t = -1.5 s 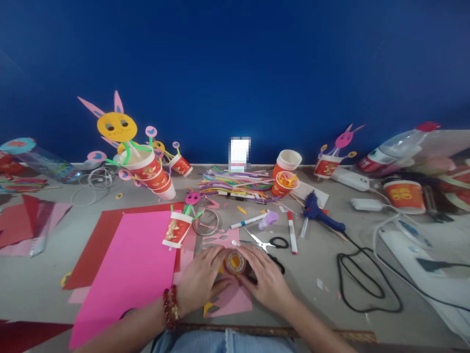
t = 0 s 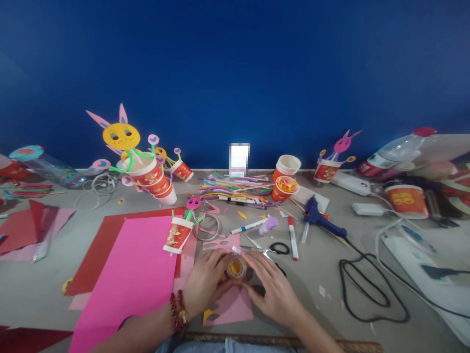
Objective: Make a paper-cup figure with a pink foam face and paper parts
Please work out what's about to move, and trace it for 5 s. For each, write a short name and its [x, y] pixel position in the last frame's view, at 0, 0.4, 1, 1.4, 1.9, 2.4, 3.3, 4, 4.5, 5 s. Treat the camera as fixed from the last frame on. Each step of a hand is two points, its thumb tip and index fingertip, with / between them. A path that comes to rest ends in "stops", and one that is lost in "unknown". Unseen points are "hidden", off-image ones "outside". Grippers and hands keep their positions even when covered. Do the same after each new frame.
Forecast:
black pen with clear barrel: [249, 205] [249, 205] [261, 208] [273, 212] [297, 218] [281, 259] hidden [267, 271] [261, 264] [261, 266]
black pen cap: hidden hidden hidden hidden [254, 210] [245, 250] [220, 258] [221, 235] stops
left hand: [236, 279]/[237, 256] [232, 277]/[236, 256] [232, 279]/[238, 255] [235, 277]/[237, 254] [234, 280]/[237, 254] [236, 285]/[231, 247] [214, 257]/[214, 267] [238, 285]/[241, 259] stops
right hand: [251, 282]/[241, 256] [331, 239]/[324, 238] [264, 207]/[258, 206] [257, 208]/[256, 207] [310, 221]/[309, 219] [293, 264]/[294, 263] unknown

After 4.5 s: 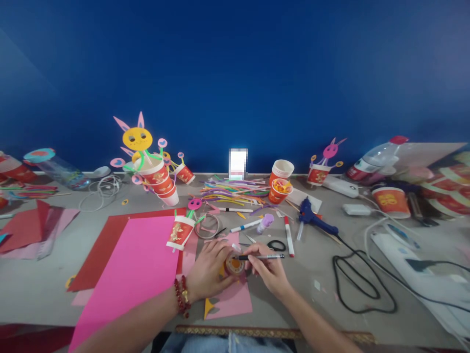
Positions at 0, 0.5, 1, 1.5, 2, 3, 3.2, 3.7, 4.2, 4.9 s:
black pen with clear barrel: [258, 257] [259, 259] [256, 255] [253, 259] [252, 259] [251, 259] [251, 256] [238, 246] [226, 252] [251, 259]
right hand: [249, 254]/[246, 258] [248, 258]/[247, 260] [247, 257]/[249, 263] [245, 261]/[246, 266] [244, 260]/[243, 265] [243, 260]/[242, 266] [243, 260]/[242, 265] [237, 253]/[237, 260] [231, 258]/[229, 255] [244, 259]/[243, 267]

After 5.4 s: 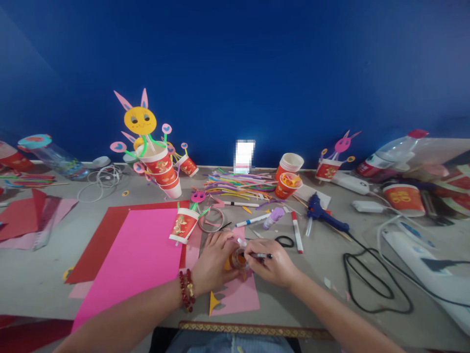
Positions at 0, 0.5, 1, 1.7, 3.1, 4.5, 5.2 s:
small clear tape roll: [238, 259] [238, 259] [240, 258] [239, 251] [223, 261] stops
black pen with clear barrel: [257, 255] [254, 264] [269, 257] [265, 267] [264, 270] [238, 254] [239, 251]
left hand: [239, 271]/[242, 249] [240, 269]/[241, 249] [241, 273]/[242, 248] [239, 264]/[239, 240] [224, 276]/[225, 248] stops
right hand: [250, 254]/[250, 262] [248, 259]/[249, 266] [260, 253]/[260, 261] [260, 265]/[249, 251] [261, 266]/[247, 252] [229, 256]/[228, 262] [230, 255]/[229, 262]

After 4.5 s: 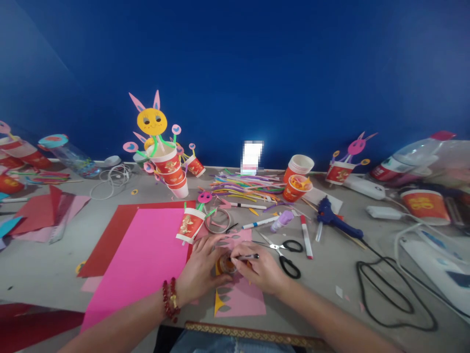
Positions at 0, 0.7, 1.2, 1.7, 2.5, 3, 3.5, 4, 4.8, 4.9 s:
small clear tape roll: [226, 265] [226, 264] [226, 264] [227, 264] [228, 264] [226, 266] [230, 263] [231, 264] [245, 213] [245, 213]
black pen with clear barrel: [245, 257] [246, 253] [245, 248] [242, 251] [237, 256] [235, 267] [252, 239] [266, 283] [282, 289] [282, 290]
left hand: [231, 277]/[233, 252] [230, 277]/[233, 252] [230, 277]/[232, 253] [232, 280]/[231, 247] [232, 280]/[230, 252] [234, 278]/[230, 255] [232, 279]/[231, 252] [231, 280]/[232, 251] [242, 219]/[245, 203] [241, 224]/[244, 212]

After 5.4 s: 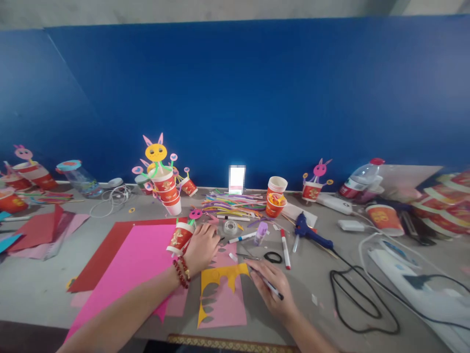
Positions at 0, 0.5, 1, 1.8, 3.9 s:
black pen with clear barrel: [266, 282] [269, 267] [267, 271] [275, 240] [271, 238]
black pen cap: hidden [232, 255] [236, 262] [271, 228] [267, 223]
yellow sheet with cutouts: [221, 274] [221, 274] [221, 274] [223, 269] [215, 259]
left hand: [221, 244]/[220, 243] [229, 256]/[233, 254] [233, 261]/[239, 265] [215, 271]/[224, 265] [225, 260]/[223, 284]
right hand: [255, 273]/[246, 265] [261, 263]/[258, 266] [259, 265]/[256, 272] [287, 245]/[276, 241] [275, 270]/[269, 258]

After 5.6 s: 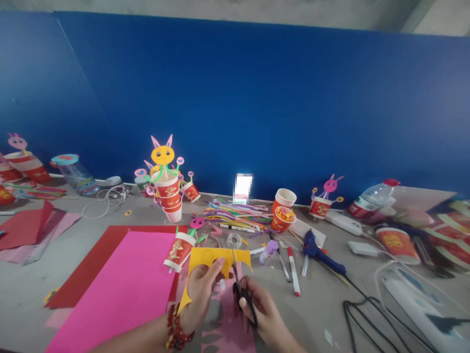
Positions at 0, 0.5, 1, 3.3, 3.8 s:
black-handled scissors: [239, 289] [240, 288] [240, 288] [248, 291] [249, 290]
right hand: [242, 297]/[243, 302] [240, 295]/[238, 299] [239, 294]/[241, 302] [249, 295]/[255, 305] [250, 295]/[257, 307]

